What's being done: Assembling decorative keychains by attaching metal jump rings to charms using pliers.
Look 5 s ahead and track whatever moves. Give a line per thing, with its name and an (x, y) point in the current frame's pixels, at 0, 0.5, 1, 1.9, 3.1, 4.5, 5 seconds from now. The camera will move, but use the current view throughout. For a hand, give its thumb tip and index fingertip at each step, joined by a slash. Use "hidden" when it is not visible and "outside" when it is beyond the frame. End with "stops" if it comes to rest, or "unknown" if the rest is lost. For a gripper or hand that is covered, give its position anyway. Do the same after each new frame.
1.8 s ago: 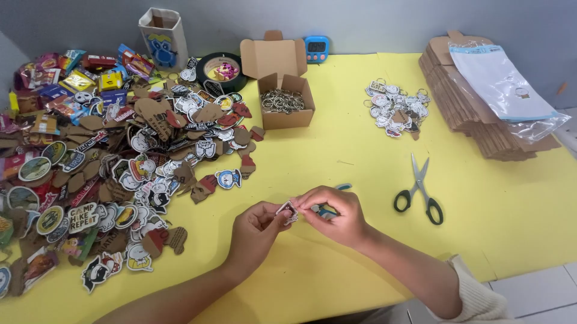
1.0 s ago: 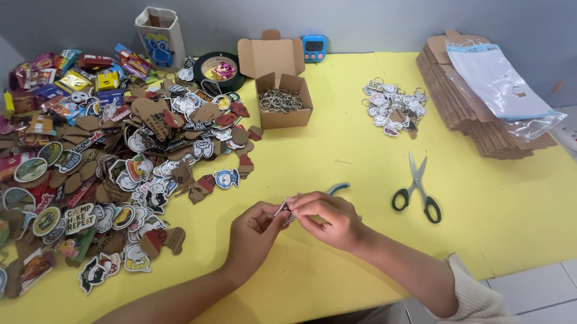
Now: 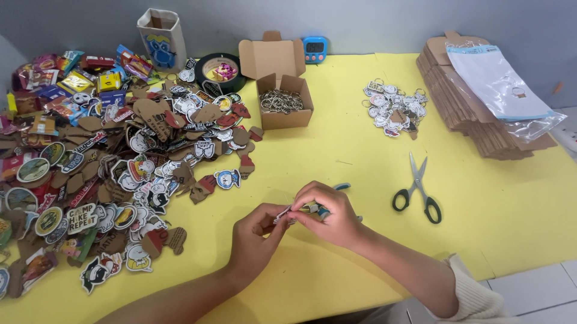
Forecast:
red-headed pin: hidden (285, 198) hidden hidden hidden (302, 213) (296, 213)
left hand: (288, 220)/(290, 214) (288, 218)/(290, 215) (288, 218)/(290, 213) (289, 218)/(292, 214) (287, 217)/(282, 215) (280, 209)/(276, 210) (286, 216)/(282, 216)
right hand: (289, 214)/(295, 209) (292, 208)/(293, 207) (295, 206)/(296, 206) (294, 206)/(296, 207) (293, 209)/(298, 210) (310, 214)/(315, 217) (302, 214)/(307, 217)

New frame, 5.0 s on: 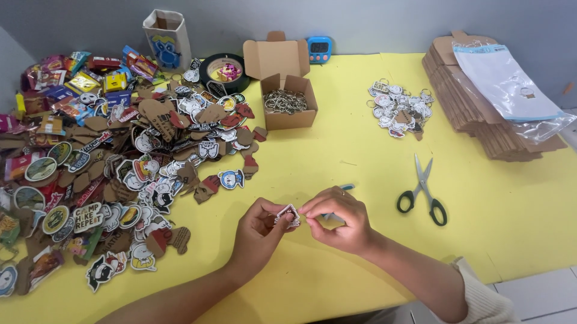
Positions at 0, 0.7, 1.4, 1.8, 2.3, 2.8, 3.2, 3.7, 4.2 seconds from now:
left hand: (290, 217)/(286, 217) (291, 216)/(286, 216) (291, 218)/(288, 216) (291, 219)/(288, 219) (294, 224)/(292, 220) (290, 219)/(289, 217) (292, 222)/(280, 214) (292, 224)/(268, 213) (292, 226)/(269, 214)
right hand: (306, 215)/(311, 218) (307, 214)/(312, 217) (307, 214)/(312, 217) (304, 217)/(308, 221) (301, 213)/(305, 216) (306, 207)/(310, 209) (295, 214)/(301, 216) (293, 216)/(300, 216) (296, 218)/(299, 220)

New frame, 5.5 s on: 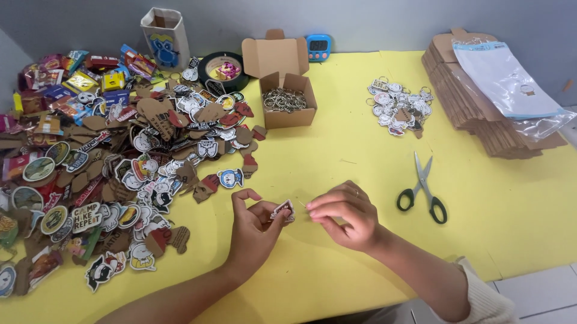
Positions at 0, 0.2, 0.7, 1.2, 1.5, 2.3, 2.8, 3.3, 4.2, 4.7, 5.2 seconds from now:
red-headed pin: (302, 204) (300, 204) hidden hidden hidden hidden hidden hidden hidden hidden (295, 217)
left hand: (284, 212)/(261, 202) (286, 213)/(262, 203) (290, 214)/(283, 209) (285, 212)/(286, 209) (285, 214)/(288, 212) (289, 218)/(286, 221) (287, 219)/(284, 225) (288, 224)/(284, 222) (286, 228)/(283, 225) (286, 230)/(285, 227) (280, 219)/(284, 214)
right hand: (315, 211)/(314, 214) (309, 209)/(311, 213) (297, 210)/(298, 211) (301, 209)/(296, 207) (305, 207)/(307, 211) (301, 211)/(303, 215) (291, 221)/(297, 222) (296, 226)/(312, 228) (302, 223)/(319, 232) (296, 230)/(314, 235) (299, 217)/(306, 218)

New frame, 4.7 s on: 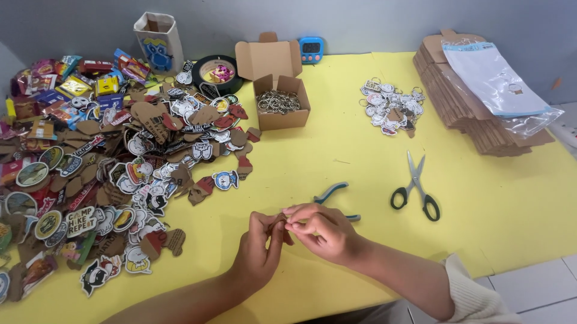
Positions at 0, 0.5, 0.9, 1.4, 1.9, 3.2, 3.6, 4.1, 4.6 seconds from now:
white and dark red cardboard charm: (279, 221) (278, 215) (281, 219) (275, 205) (275, 209) (278, 215) (271, 209) stops
red-headed pin: hidden (289, 216) (289, 211) (290, 205) (291, 201) hidden hidden (318, 177) (318, 177)
left hand: (281, 230)/(279, 227) (273, 219)/(278, 213) (278, 227)/(282, 220) (280, 210)/(266, 187) (275, 208)/(268, 204) (276, 209)/(274, 212) (279, 210)/(280, 198) (277, 213)/(279, 200) (278, 214)/(278, 202)
right hand: (290, 229)/(307, 234) (293, 217)/(299, 217) (292, 224)/(295, 224) (294, 205)/(294, 206) (296, 200)/(294, 201) (309, 191)/(309, 193) (319, 177)/(319, 179) (296, 98)/(289, 101) (278, 98)/(266, 102)

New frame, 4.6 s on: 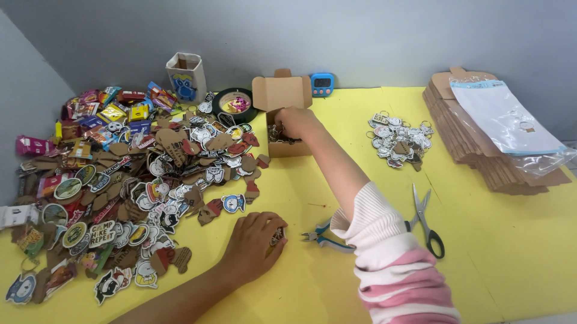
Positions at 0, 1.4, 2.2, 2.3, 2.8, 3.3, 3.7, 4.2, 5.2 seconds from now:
metal key ring with chain: hidden (305, 224) (313, 252) (313, 252) (313, 251) (313, 247) (311, 246) (313, 249) (303, 239)
left hand: (283, 240)/(284, 228) (303, 234)/(301, 232) (314, 259)/(300, 252) (313, 260)/(300, 252) (312, 257)/(305, 245) (309, 250)/(311, 246) (308, 248)/(302, 246) (314, 254)/(314, 247) (298, 239)/(298, 244)
right hand: (291, 128)/(279, 131) (309, 218)/(308, 220) (316, 250)/(316, 247) (315, 250)/(315, 248) (315, 247)/(320, 248) (316, 246)/(321, 248) (313, 247)/(317, 244) (316, 246)/(317, 245) (320, 263)/(318, 216)

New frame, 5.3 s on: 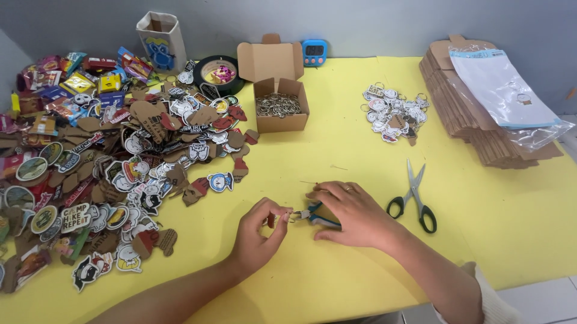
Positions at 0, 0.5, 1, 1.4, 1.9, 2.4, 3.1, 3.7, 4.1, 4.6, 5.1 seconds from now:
metal key ring with chain: (291, 216) (288, 213) (288, 213) (288, 212) (290, 215) (291, 216) (290, 228) (291, 239) (293, 249) (297, 253) (296, 246)
blue-handled pliers: (316, 214) (309, 209) (325, 196) (314, 216) (316, 212) (316, 214) (318, 220) (318, 224) (319, 229) (321, 232) (322, 235)
left hand: (286, 216)/(285, 221) (284, 212)/(284, 216) (283, 211)/(282, 218) (283, 211)/(283, 216) (286, 215)/(286, 219) (287, 216)/(287, 220) (285, 221)/(292, 226) (289, 225)/(289, 242) (287, 233)/(286, 246) (288, 241)/(285, 251) (292, 240)/(294, 253)
right hand: (316, 238)/(311, 198) (312, 221)/(304, 198) (332, 199)/(314, 201) (315, 230)/(315, 211) (310, 228)/(315, 205) (310, 229)/(315, 209) (310, 235)/(316, 213) (312, 240)/(316, 215) (313, 246)/(315, 219) (313, 248)/(320, 219) (317, 253)/(318, 221)

